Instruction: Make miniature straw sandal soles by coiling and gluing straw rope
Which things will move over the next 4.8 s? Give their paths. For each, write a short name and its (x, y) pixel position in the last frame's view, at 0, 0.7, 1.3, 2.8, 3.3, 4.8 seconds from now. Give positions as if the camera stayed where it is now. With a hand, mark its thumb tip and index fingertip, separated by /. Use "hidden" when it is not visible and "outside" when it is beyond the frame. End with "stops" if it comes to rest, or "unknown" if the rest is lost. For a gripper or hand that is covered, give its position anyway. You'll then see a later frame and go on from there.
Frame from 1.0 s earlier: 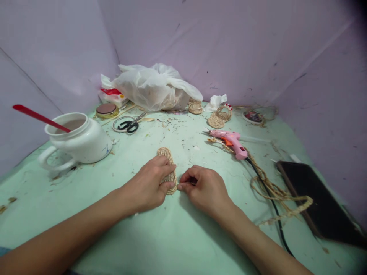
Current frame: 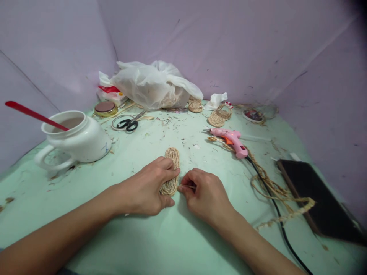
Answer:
coiled straw sandal sole: (171, 171) (168, 171) (167, 172) (180, 183) (177, 183) (167, 166)
braided straw rope: (274, 222) (266, 223) (265, 223) (240, 193) (256, 195) (256, 195)
left hand: (174, 203)/(174, 190) (157, 181)/(155, 187) (155, 163)/(164, 160) (174, 186)/(174, 186) (173, 189)/(175, 179) (167, 171)/(161, 179)
right hand: (183, 188)/(182, 188) (174, 194)/(165, 197) (166, 198)/(169, 191) (188, 193)/(187, 198) (198, 192)/(201, 195) (193, 177)/(173, 160)

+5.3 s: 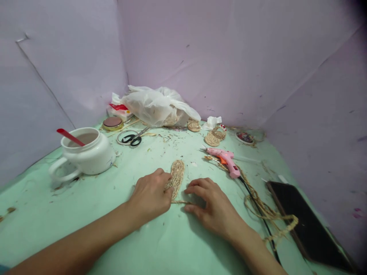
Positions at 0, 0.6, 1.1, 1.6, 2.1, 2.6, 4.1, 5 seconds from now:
coiled straw sandal sole: (176, 179) (177, 181) (178, 181) (176, 179) (179, 176) (168, 167) stops
pink hot glue gun: (225, 160) (225, 160) (225, 160) (223, 157) (231, 149) (230, 167) (212, 175) (211, 178)
braided straw rope: (273, 238) (264, 242) (264, 239) (211, 214) stops
left hand: (169, 187)/(171, 183) (169, 206)/(171, 205) (170, 202)/(171, 206) (167, 200)/(171, 192) (170, 189)/(169, 185) (171, 174)/(167, 168) stops
right hand: (186, 204)/(184, 194) (179, 200)/(181, 204) (180, 198)/(179, 199) (228, 167)/(235, 167) (225, 156)/(225, 158) (225, 184)/(219, 177) (216, 186)/(213, 195) (215, 189)/(219, 199)

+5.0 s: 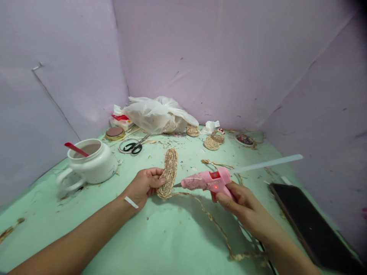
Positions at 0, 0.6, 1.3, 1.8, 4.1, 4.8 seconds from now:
coiled straw sandal sole: (169, 173) (169, 173) (168, 173) (170, 174) (176, 198) (176, 199)
pink hot glue gun: (210, 182) (208, 186) (209, 184) (214, 179) (228, 162) (228, 162)
braided straw rope: (212, 219) (212, 219) (212, 219) (212, 219) (212, 219) (244, 239)
left hand: (172, 181)/(169, 176) (173, 182)/(169, 177) (172, 182)/(168, 176) (173, 182)/(169, 177) (166, 202)/(171, 196) (163, 205)/(168, 203)
right hand: (214, 193)/(219, 203) (212, 197)/(219, 205) (213, 194)/(218, 203) (216, 189)/(223, 201) (195, 194)/(196, 193) (178, 212)/(180, 218)

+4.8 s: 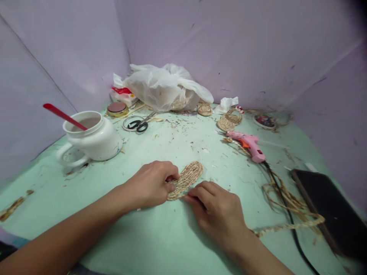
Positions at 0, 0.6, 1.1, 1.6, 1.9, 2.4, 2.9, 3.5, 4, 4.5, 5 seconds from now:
braided straw rope: (272, 229) (266, 224) (275, 229) (269, 222) (267, 221) (271, 218) (272, 217) (274, 212) (272, 212) (263, 209) (261, 211)
left hand: (171, 186)/(176, 184) (170, 201)/(172, 193) (165, 199)/(170, 195) (160, 198)/(168, 197) (178, 196)/(171, 195) (173, 193)/(174, 191) (181, 192)/(176, 191) (180, 192)/(175, 191) (180, 193)/(183, 183) (174, 191)/(182, 189) (179, 191)/(180, 185)
right hand: (189, 194)/(190, 199) (189, 193)/(193, 203) (195, 197)/(194, 200) (197, 192)/(194, 197) (195, 190)/(198, 198) (199, 189)/(199, 192) (201, 186)/(201, 191) (200, 186)/(202, 169) (198, 187)/(195, 176) (192, 189)/(185, 190) (192, 189)/(183, 190)

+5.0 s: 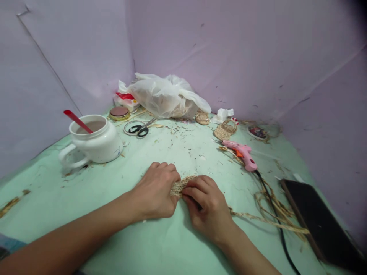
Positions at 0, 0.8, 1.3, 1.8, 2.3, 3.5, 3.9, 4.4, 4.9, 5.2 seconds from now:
coiled straw sandal sole: (179, 187) (178, 189) (180, 188) (179, 190) (175, 190) (190, 185) (188, 185) (189, 173) (182, 170) (184, 169)
pink hot glue gun: (242, 153) (242, 153) (242, 153) (242, 153) (242, 153) (242, 153) (242, 153) (240, 152) (277, 153) (249, 181)
braided straw rope: (252, 217) (254, 216) (253, 217) (253, 219) (252, 222) (229, 198) stops
left hand: (176, 196)/(178, 190) (176, 193)/(180, 189) (176, 195)/(177, 200) (177, 194)/(178, 197) (172, 188)/(178, 184) (183, 195)/(187, 180) (178, 192)/(181, 186) (180, 179)/(188, 165) (177, 176)/(184, 162) (178, 176)/(184, 162)
right hand: (189, 194)/(180, 195) (188, 192)/(179, 195) (188, 193)/(178, 194) (191, 194)/(178, 195) (187, 193)/(179, 193) (236, 183)/(238, 178) (266, 168)/(264, 161) (238, 158)/(242, 163) (268, 171)/(254, 165) (246, 196)/(235, 186)

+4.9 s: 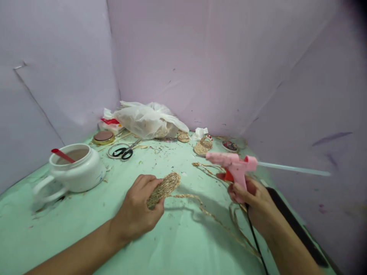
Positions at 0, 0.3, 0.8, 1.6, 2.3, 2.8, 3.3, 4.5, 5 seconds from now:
pink hot glue gun: (234, 167) (219, 193) (212, 198) (213, 199) (218, 195) (221, 192) (222, 189) (224, 189) (222, 191)
right hand: (231, 182)/(224, 178) (219, 208)/(212, 200) (213, 210)/(207, 207) (213, 211)/(208, 207) (217, 208)/(213, 209) (218, 206)/(215, 206) (220, 204)/(216, 206) (221, 202)/(217, 204) (220, 204)/(217, 208)

